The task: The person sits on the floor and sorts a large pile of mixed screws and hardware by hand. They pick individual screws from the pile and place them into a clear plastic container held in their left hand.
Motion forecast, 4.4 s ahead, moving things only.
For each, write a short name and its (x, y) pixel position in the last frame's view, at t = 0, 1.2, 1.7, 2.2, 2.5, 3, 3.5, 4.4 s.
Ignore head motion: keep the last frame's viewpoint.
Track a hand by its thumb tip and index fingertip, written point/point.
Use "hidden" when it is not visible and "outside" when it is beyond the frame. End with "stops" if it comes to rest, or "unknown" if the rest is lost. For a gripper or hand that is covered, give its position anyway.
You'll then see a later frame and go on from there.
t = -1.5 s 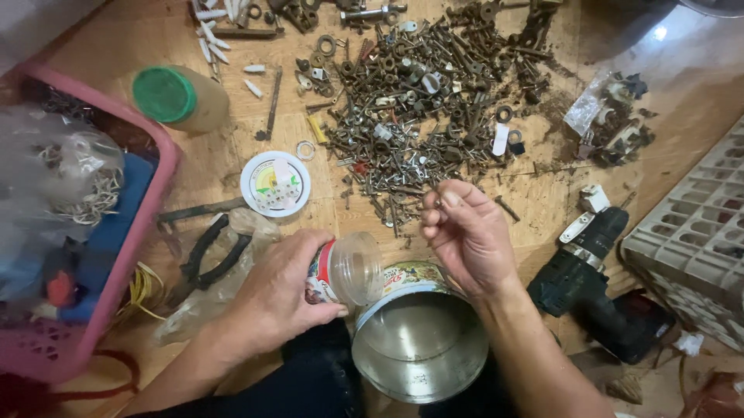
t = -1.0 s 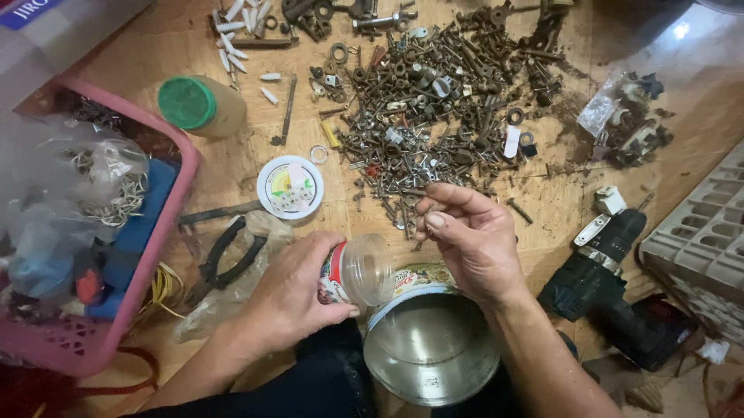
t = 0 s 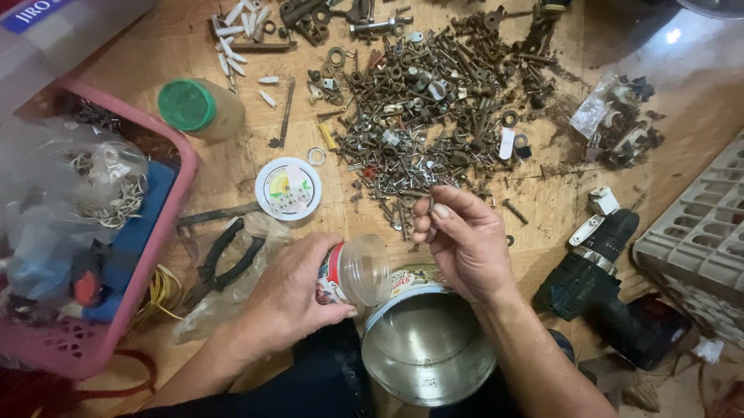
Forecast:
clear plastic jar with red label: (353, 272) (353, 272) (351, 272) (347, 279) (340, 284) (333, 284) (329, 281) (326, 286)
small dark screw: (431, 203) (416, 210) (419, 212) hidden hidden hidden hidden hidden
left hand: (353, 316)/(343, 243) (351, 313)/(343, 245) (349, 315)/(341, 245) (347, 319)/(336, 249) (345, 322)/(325, 251) (336, 322)/(317, 255) (329, 320)/(311, 255) (329, 322)/(310, 260)
right hand: (434, 215)/(434, 193) (417, 219)/(419, 203) (423, 217)/(428, 212) (391, 223)/(387, 222) (368, 214)/(369, 212) (347, 206)/(349, 208) (357, 218)/(355, 226) (377, 207)/(386, 211)

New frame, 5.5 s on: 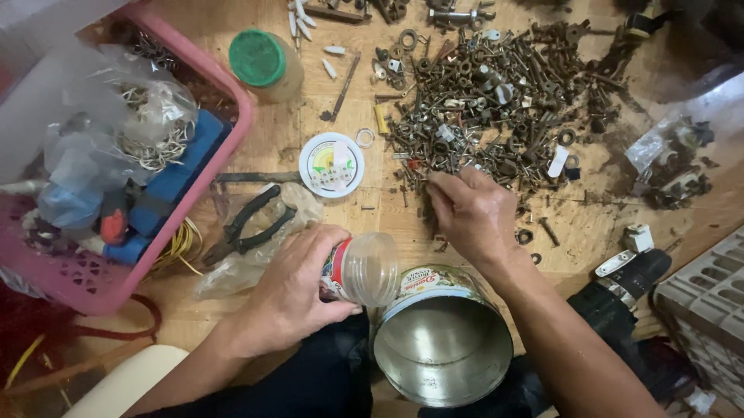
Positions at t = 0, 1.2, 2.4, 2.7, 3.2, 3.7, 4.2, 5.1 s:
small silver screw: hidden hidden (438, 202) (426, 216) (427, 221) (419, 226) (418, 230) (419, 220)
right hand: (433, 178)/(430, 180) (424, 151)/(430, 147) (433, 211)/(442, 196) (418, 227)/(431, 211) (423, 229)/(443, 216) (414, 234)/(425, 221) (414, 234)/(429, 202) (415, 229)/(423, 209)

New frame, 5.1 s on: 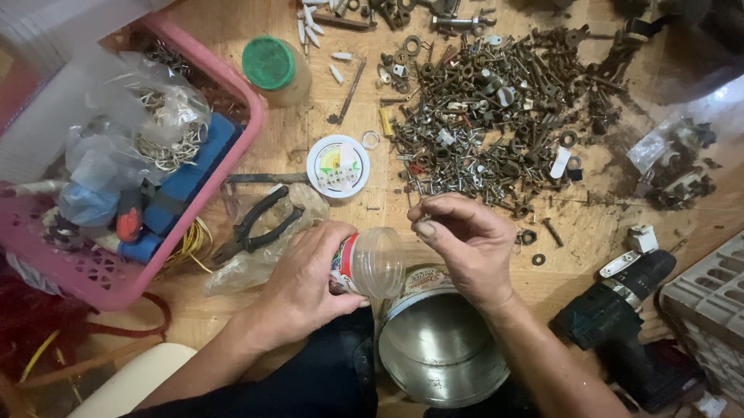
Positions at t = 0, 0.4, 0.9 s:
right hand: (419, 227)/(427, 208) (422, 223)/(426, 202) (390, 247)/(380, 239)

